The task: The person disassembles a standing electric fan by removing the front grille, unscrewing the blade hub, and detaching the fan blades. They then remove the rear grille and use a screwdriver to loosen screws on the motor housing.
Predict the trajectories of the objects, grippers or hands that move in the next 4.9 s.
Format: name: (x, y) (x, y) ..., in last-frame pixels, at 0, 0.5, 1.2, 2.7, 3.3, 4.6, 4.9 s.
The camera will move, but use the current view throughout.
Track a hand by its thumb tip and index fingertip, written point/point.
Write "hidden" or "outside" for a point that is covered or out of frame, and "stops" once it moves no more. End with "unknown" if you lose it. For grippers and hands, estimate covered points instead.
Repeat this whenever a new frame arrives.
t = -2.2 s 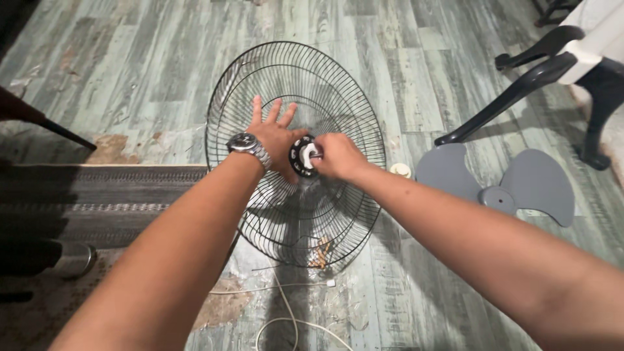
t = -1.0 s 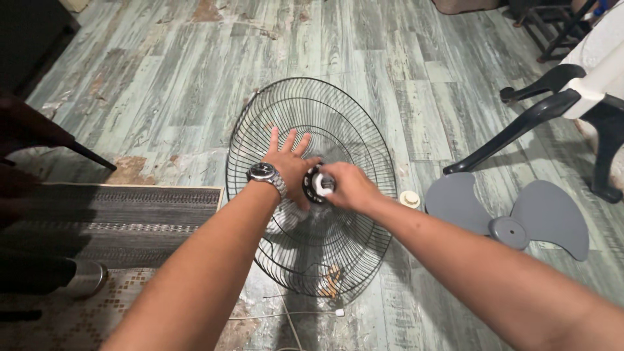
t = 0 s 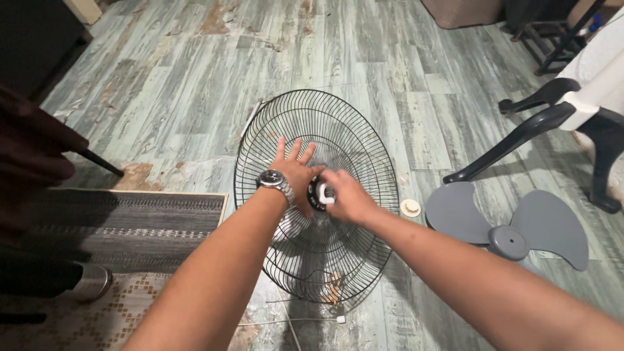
black wire fan grille: (317, 195) (317, 194) (319, 195) (316, 195) (320, 197) (331, 201) (332, 204)
white plastic lock nut: (326, 193) (325, 194) (328, 192) (326, 191) (328, 195) (342, 201) (348, 206)
left hand: (305, 221)/(322, 166) (307, 221)/(323, 166) (307, 220)/(323, 166) (303, 220)/(321, 163) (306, 221)/(326, 165) (315, 224)/(328, 171) (318, 214)/(322, 171)
right hand: (326, 203)/(327, 178) (328, 203)/(322, 184) (327, 201)/(331, 178) (320, 207)/(329, 184) (333, 203)/(324, 188) (337, 207)/(335, 185) (346, 219)/(343, 194)

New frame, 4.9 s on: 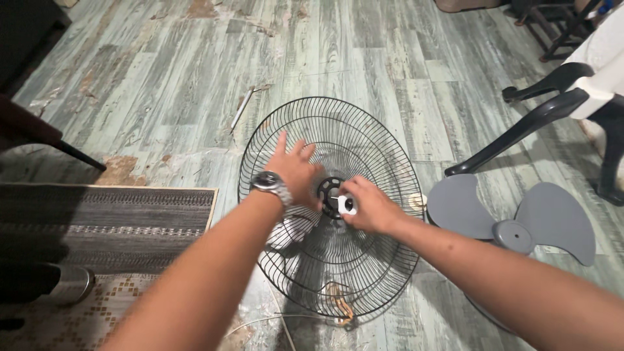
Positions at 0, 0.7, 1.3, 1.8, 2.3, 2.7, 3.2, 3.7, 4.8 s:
black wire fan grille: (331, 203) (338, 206) (337, 202) (338, 202) (338, 203) (339, 202) (296, 188) (268, 178) (270, 177)
white plastic lock nut: (347, 205) (378, 191) (386, 192) (385, 192) (384, 194) (385, 194) (478, 184) (418, 203) (409, 149)
left hand: (315, 214)/(318, 167) (269, 136)/(270, 144) (266, 130)/(270, 136) (268, 131)/(269, 134) (270, 132)/(270, 137) (269, 139)/(274, 139) (218, 128)/(227, 122) (186, 138)/(189, 140) (207, 150)/(209, 150)
right hand: (346, 219)/(342, 192) (377, 202)/(378, 186) (384, 202)/(388, 188) (383, 202)/(386, 191) (383, 205)/(386, 193) (384, 204)/(386, 193) (478, 189)/(483, 179) (418, 217)/(418, 198) (464, 214)/(465, 180)

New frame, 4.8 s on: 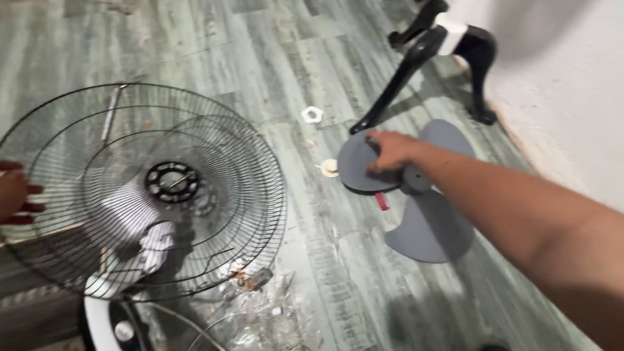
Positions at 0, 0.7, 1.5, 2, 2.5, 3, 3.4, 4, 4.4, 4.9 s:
black wire fan grille: (161, 185) (167, 185) (168, 185) (175, 191) (172, 184) (182, 173) (186, 186) (162, 162) (245, 96) (238, 86)
gray fan blades: (417, 178) (442, 183) (459, 180) stops
red-handled screwdriver: (380, 198) (380, 198) (380, 198) (410, 198) (383, 243) stops
white fan motor body: (141, 239) (141, 239) (141, 239) (141, 239) (141, 239) (141, 239) (141, 239) (141, 239) (143, 230) (88, 237)
left hand: (55, 174)/(61, 174) (70, 187)/(71, 179) (73, 193)/(70, 177) (45, 195)/(42, 175) (36, 172)/(54, 177) (41, 148)/(52, 143) (44, 160)/(81, 164) (188, 257)/(151, 236) (183, 254)/(168, 235) (126, 259)/(120, 239)
right hand: (373, 172)/(370, 139) (424, 194)/(405, 149) (375, 180)/(379, 164) (423, 213)/(423, 209) (320, 189)/(320, 177) (168, 272)/(140, 241) (166, 251)/(162, 247) (174, 197)/(181, 188) (245, 97)/(249, 91) (271, 119)/(273, 116)

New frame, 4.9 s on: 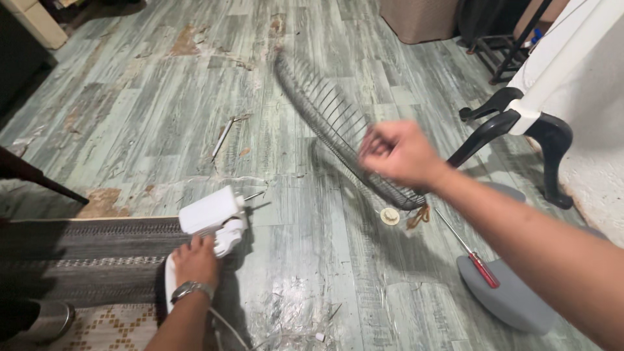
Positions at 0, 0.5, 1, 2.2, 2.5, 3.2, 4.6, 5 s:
black wire fan grille: (341, 132) (312, 187) (297, 132) (300, 145) stops
red-handled screwdriver: (469, 252) (469, 252) (469, 252) (469, 252) (469, 252) (463, 219) hidden hidden
white fan motor body: (215, 222) (205, 227) (205, 223) (214, 222) (213, 224) (272, 248) (364, 216) (363, 228)
left hand: (211, 255)/(211, 237) (213, 269)/(205, 248) (208, 262)/(206, 244) (214, 272)/(208, 257) (215, 264)/(211, 252) (252, 290)/(261, 277) (360, 265)/(360, 245) (324, 247)/(324, 235)
right hand: (365, 158)/(366, 156) (331, 252)/(339, 243) (310, 174)/(305, 169) (401, 226)/(398, 215) (424, 202)/(423, 193) (467, 237)/(467, 235) (387, 189)/(360, 198) (383, 200)/(363, 206)

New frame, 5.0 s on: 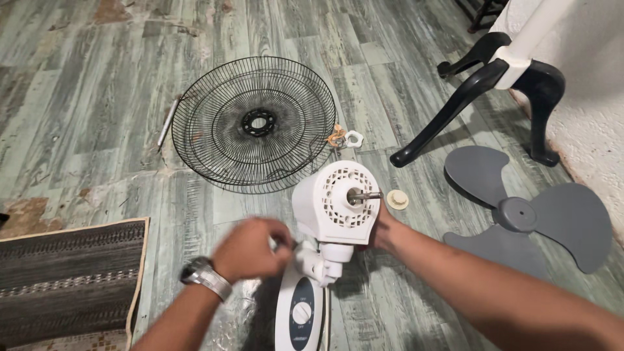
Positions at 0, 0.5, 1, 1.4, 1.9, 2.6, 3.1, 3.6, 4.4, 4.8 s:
red-handled screwdriver: hidden (379, 249) (392, 242) (429, 187) (466, 262) (452, 277) (436, 268) (433, 258) (431, 259) (422, 258)
white fan motor body: (333, 224) (336, 234) (346, 248) (331, 226) (342, 230) (352, 228) (346, 237) (334, 256) (330, 265) (326, 260)
left hand: (289, 254)/(290, 236) (319, 257)/(327, 181) (323, 268)/(341, 205) (312, 242)/(332, 180) (324, 240)/(359, 198) (336, 244)/(365, 187) (329, 254)/(358, 194) (317, 279)/(334, 210) (318, 290)/(331, 217) (313, 283)/(325, 213)
right hand: (355, 184)/(334, 192) (355, 194)/(333, 205) (368, 228)/(356, 232) (438, 195)/(427, 198) (481, 258)/(469, 270) (465, 278)/(456, 284) (457, 269)/(458, 278) (448, 262)/(450, 274) (443, 262)/(439, 263) (436, 262)/(434, 264)

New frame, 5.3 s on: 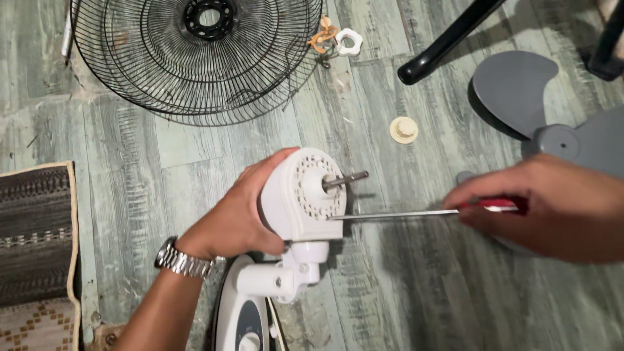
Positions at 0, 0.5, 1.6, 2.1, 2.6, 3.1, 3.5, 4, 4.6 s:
red-handled screwdriver: (439, 212) (448, 202) (414, 196) (417, 198) (419, 206) (419, 212) (419, 215) (418, 210) (426, 194)
right hand: (463, 220)/(450, 217) (473, 211)/(459, 205) (443, 192)/(446, 206) (458, 198)/(470, 212) (440, 215)/(453, 218) (457, 227)/(463, 231) (448, 220)/(465, 239) (444, 224)/(449, 216) (466, 205)/(493, 202)

